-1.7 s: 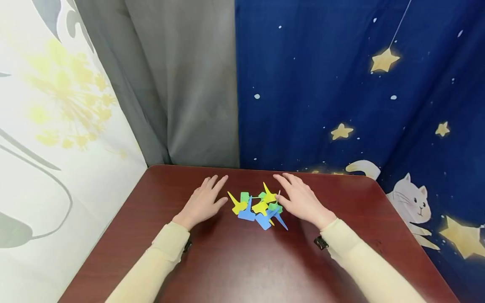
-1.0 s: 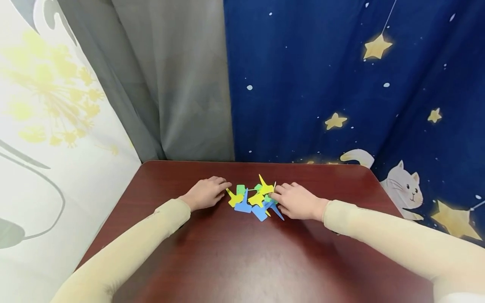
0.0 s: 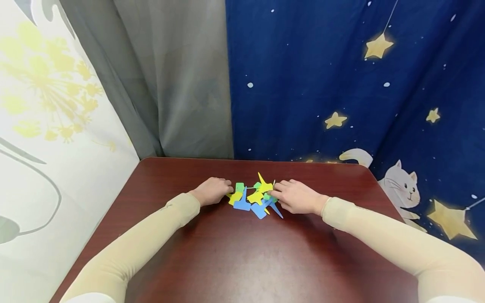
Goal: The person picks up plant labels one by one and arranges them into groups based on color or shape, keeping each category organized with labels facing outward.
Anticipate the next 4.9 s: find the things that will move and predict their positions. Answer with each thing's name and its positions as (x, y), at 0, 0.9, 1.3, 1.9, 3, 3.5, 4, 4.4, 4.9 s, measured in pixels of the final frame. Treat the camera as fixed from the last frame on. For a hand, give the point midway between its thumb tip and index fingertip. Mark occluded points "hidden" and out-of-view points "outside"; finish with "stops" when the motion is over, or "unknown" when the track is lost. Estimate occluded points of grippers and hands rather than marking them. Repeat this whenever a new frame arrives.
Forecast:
yellow plant label: (235, 198) (230, 188) (219, 185) (202, 186) (170, 200) (168, 211) stops
left hand: (224, 194) (217, 190) (206, 189) (189, 193) (157, 212) (156, 223) stops
right hand: (270, 199) (268, 194) (264, 194) (258, 192) (253, 195) (251, 196) stops

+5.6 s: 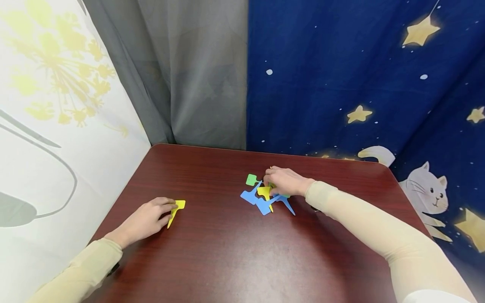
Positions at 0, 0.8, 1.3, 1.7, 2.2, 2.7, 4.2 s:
yellow plant label: (265, 192) (268, 185) (266, 178) (260, 176) (249, 180) (241, 183) (206, 198)
right hand: (264, 193) (272, 188) (271, 181) (264, 177) (251, 179) (241, 182) (207, 195)

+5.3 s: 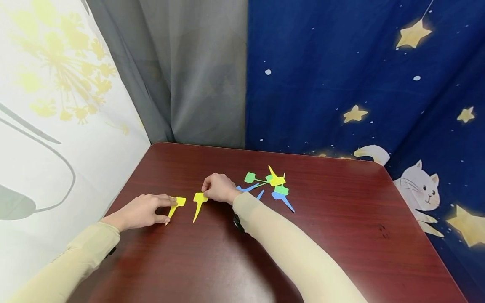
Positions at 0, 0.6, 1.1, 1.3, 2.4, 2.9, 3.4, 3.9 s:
left hand: (168, 214) (169, 213) (168, 212) (169, 211) (170, 210) (171, 208) (176, 208) (185, 211)
right hand: (199, 195) (195, 197) (194, 200) (195, 202) (195, 203) (195, 203) (195, 199) (220, 181)

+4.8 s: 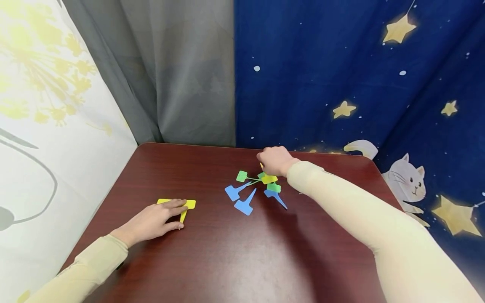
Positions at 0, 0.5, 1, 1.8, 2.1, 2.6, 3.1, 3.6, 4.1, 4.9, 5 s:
yellow plant label: (269, 178) (269, 178) (269, 178) (268, 177) (269, 177) (269, 178) (269, 172) (275, 170) (269, 171) (253, 172) (251, 174)
right hand: (259, 166) (270, 168) (270, 174) (270, 179) (270, 179) (272, 178) (271, 172) (269, 163) (262, 164) (245, 169) (242, 170)

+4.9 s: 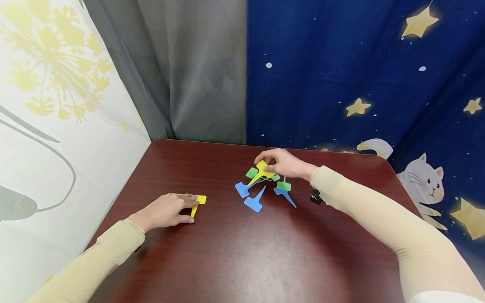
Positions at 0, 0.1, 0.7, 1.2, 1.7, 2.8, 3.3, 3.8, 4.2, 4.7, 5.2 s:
yellow plant label: (264, 170) (261, 171) (246, 177) (231, 186) (223, 191) (216, 200) stops
right hand: (255, 167) (252, 167) (240, 174) (223, 183) (217, 188) (210, 196) (209, 199) stops

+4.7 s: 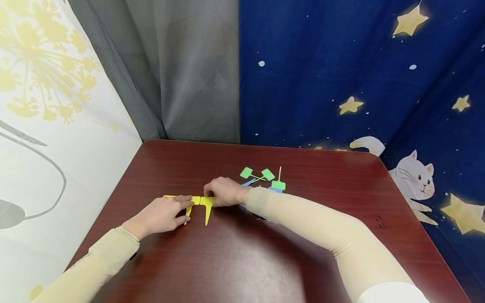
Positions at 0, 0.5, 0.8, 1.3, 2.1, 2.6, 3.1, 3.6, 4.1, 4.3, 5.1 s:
blue plant label: (237, 192) (237, 192) (237, 192) (237, 192) (237, 192) (236, 188) (237, 188) (238, 184) (241, 177) (244, 177) (244, 184)
left hand: (186, 212) (185, 213) (188, 210) (202, 213) (207, 214) stops
right hand: (205, 202) (205, 202) (208, 191) (224, 188) (228, 191) (229, 191) (228, 189) (231, 181) (232, 173) (234, 174) (243, 179)

